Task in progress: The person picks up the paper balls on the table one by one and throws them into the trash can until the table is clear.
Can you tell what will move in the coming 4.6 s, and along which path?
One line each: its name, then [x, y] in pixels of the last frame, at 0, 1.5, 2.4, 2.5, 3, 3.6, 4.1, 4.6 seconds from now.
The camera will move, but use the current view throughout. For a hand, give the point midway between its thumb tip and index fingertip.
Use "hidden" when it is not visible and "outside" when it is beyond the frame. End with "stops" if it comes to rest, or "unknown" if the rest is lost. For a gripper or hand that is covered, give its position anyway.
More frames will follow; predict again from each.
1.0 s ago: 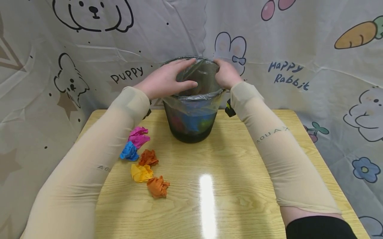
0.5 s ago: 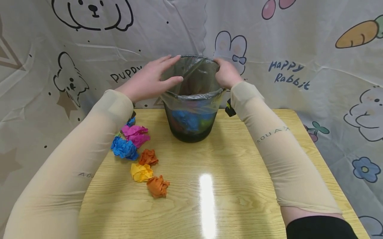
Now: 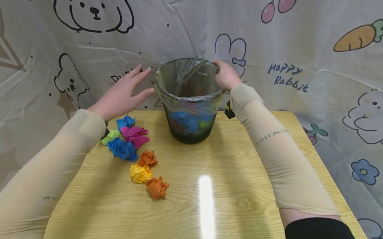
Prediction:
orange paper ball: [157, 188] [159, 191] [162, 189] [162, 189] [167, 181] [168, 152] [163, 112] [165, 79]
left hand: [150, 82] [166, 187] [165, 190] [165, 190] [170, 178] [172, 155] [170, 117] [171, 83]

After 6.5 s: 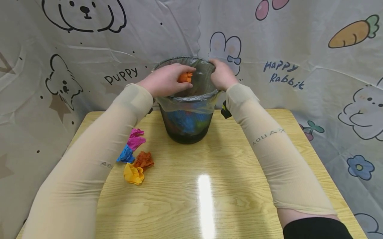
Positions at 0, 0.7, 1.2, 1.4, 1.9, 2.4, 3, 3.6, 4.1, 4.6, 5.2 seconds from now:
orange paper ball: [185, 78] [185, 111] stops
left hand: [189, 80] [188, 71] [179, 69] [176, 68] [156, 70] unknown

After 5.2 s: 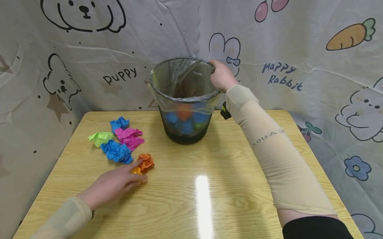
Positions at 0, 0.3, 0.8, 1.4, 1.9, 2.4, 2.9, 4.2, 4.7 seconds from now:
yellow paper ball: [136, 173] [135, 168] [134, 167] [130, 139] [131, 108] [145, 82] [164, 70] [176, 84] [169, 108]
left hand: [142, 178] [140, 173] [137, 161] [134, 134] [132, 103] [145, 78] [164, 67] [181, 76] [179, 71]

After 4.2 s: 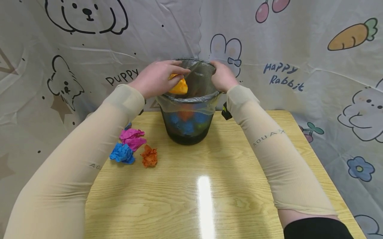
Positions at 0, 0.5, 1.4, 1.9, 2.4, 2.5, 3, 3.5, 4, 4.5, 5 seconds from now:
yellow paper ball: [178, 85] [171, 109] stops
dark orange paper ball: [150, 157] [150, 157] [150, 157] [150, 157] [150, 157] [150, 157] [151, 160] [155, 160] [156, 160] [157, 161] [154, 154]
left hand: [182, 77] [180, 72] [142, 80] [141, 112] [154, 141] [157, 146] [159, 156] [159, 161] [158, 163] [156, 163] [156, 156]

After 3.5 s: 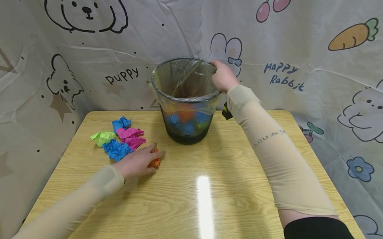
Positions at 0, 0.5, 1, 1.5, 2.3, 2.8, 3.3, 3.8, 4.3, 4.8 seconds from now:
dark orange paper ball: [154, 160] [156, 160] [156, 160] [154, 153] [137, 113] [130, 87] [141, 67] [158, 65] [175, 73] [177, 75]
left hand: [158, 161] [157, 163] [156, 163] [156, 155] [139, 117] [133, 92] [145, 74] [161, 69] [175, 75] [180, 75]

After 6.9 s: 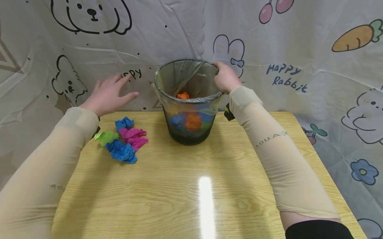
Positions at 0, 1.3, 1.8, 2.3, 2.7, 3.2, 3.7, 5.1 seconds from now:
small blue paper ball: [124, 124] [130, 123] [133, 126] [134, 129] [132, 127] [126, 120] [121, 110] [140, 66]
left hand: [133, 84] [134, 121] [135, 126] [133, 130] [131, 126] [125, 117] [121, 108] [141, 65]

